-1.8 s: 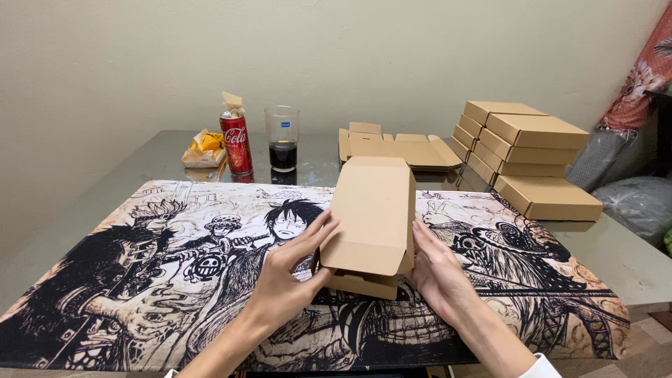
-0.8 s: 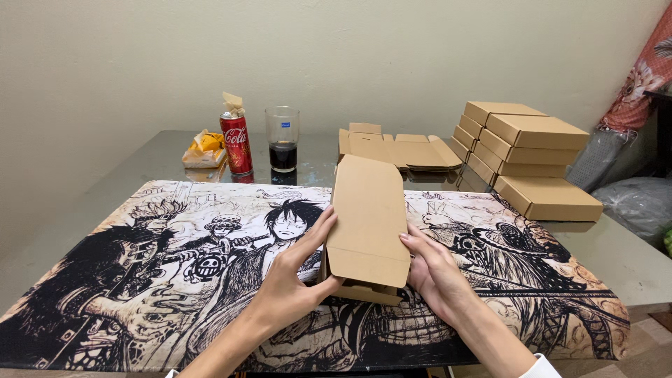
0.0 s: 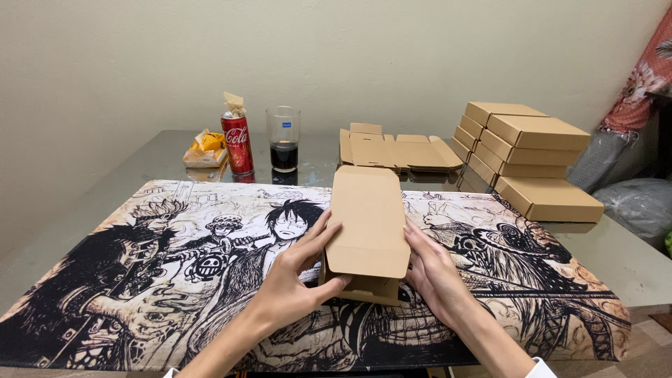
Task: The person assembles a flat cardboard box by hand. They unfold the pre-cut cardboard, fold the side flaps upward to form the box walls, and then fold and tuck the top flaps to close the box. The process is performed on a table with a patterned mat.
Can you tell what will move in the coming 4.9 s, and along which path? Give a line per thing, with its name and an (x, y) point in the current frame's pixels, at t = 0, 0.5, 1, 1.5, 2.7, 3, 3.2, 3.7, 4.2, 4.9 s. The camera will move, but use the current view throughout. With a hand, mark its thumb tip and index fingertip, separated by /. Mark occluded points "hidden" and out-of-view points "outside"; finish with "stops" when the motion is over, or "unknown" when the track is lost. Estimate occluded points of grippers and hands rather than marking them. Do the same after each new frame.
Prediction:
brown folding cardboard box: (365, 232) (360, 232) (354, 221) (338, 202) (322, 194) (321, 189) (324, 185) (338, 183) (347, 180) (365, 179)
left hand: (344, 284)/(339, 222) (335, 268)/(328, 220) (320, 242)/(313, 206) (313, 243)/(317, 243) (298, 241)/(305, 239) (301, 239)/(310, 240) (303, 244)/(297, 220) (311, 238)/(296, 213) (318, 240)/(324, 243) (318, 250)/(313, 211)
right hand: (407, 233)/(402, 216) (408, 231)/(404, 207) (389, 248)/(396, 214) (397, 240)/(412, 219) (416, 236)/(408, 223) (421, 232)/(399, 212) (409, 243)/(402, 212) (394, 248)/(398, 224) (393, 251)/(409, 212) (379, 250)/(376, 225)

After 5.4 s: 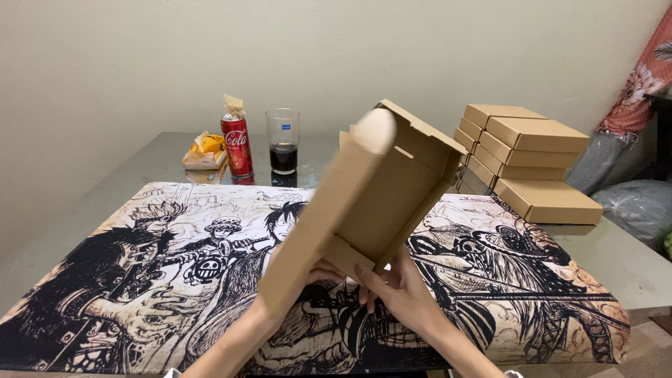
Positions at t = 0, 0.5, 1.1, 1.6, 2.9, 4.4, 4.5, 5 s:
brown folding cardboard box: (362, 200) (356, 202) (343, 207) (367, 207) (370, 213) (360, 238) (357, 235) (370, 208)
left hand: (313, 246)/(324, 240) (324, 255)/(326, 248) (325, 257)/(330, 258) (326, 252)/(324, 229) (302, 241)/(312, 231) (275, 230)/(287, 222) (274, 230)/(286, 221) (329, 250)/(308, 214)
right hand: (357, 271)/(366, 247) (349, 299)/(359, 256) (341, 308)/(346, 266) (352, 287)/(360, 272) (351, 292)/(354, 271) (420, 255)/(406, 257) (413, 258)/(410, 255) (397, 245)/(401, 241)

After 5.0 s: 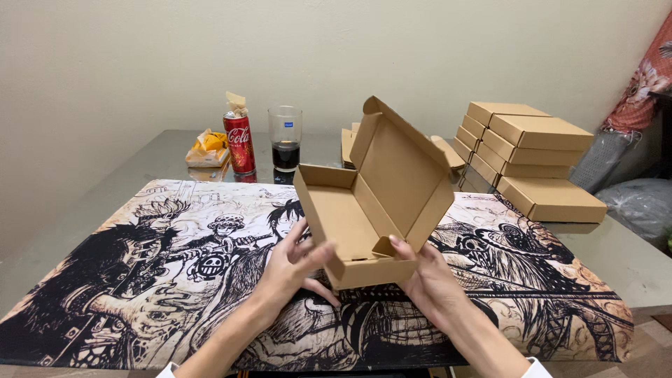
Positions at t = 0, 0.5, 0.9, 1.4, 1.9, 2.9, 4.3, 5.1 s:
brown folding cardboard box: (372, 205) (366, 205) (374, 194) (349, 205) (378, 205) (410, 233) (402, 226) (361, 218)
left hand: (331, 247)/(310, 211) (332, 250)/(303, 217) (324, 252)/(323, 222) (335, 267)/(339, 249) (354, 292)/(357, 252) (363, 305)/(364, 295) (365, 301)/(367, 290) (334, 245)/(332, 233)
right hand: (399, 243)/(403, 239) (400, 240)/(394, 237) (408, 235)/(396, 220) (381, 252)/(384, 220) (382, 247)/(391, 238) (371, 258)/(359, 256) (374, 261)/(377, 268) (394, 236)/(392, 217)

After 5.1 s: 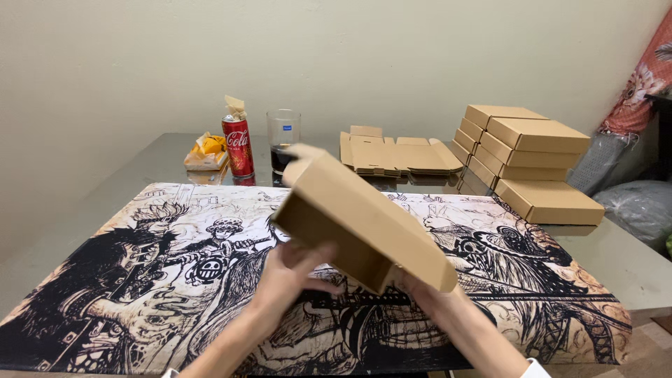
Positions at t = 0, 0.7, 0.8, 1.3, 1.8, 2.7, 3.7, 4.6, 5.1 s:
brown folding cardboard box: (359, 220) (380, 247) (382, 248) (383, 253) (388, 250) (373, 205) (371, 211) (362, 224) (364, 240)
left hand: (333, 248)/(330, 236) (312, 245)/(310, 226) (314, 248)/(310, 226) (316, 248)/(321, 232) (318, 248)/(321, 234) (318, 239)/(309, 211) (316, 243)/(303, 219) (316, 237)/(305, 223) (324, 245)/(307, 201)
right hand: (392, 239)/(390, 220) (410, 228)/(404, 213) (412, 231)/(405, 216) (417, 236)/(409, 223) (420, 235)/(411, 225) (426, 230)/(412, 223) (443, 226)/(414, 206) (415, 231)/(413, 214) (418, 232)/(422, 215)

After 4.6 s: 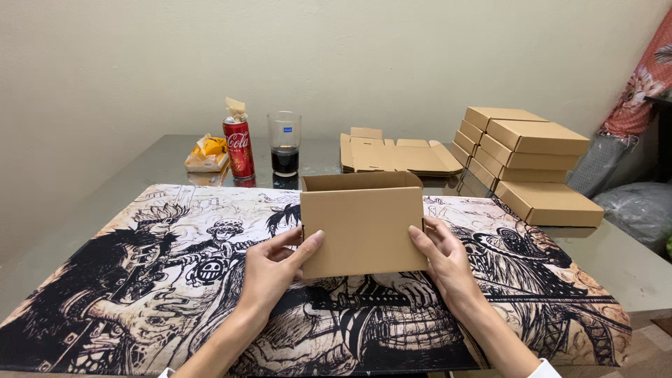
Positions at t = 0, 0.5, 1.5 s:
brown folding cardboard box: (362, 226) (365, 241) (358, 238)
left hand: (317, 239)/(305, 225) (324, 247)/(308, 203) (319, 240)/(296, 204)

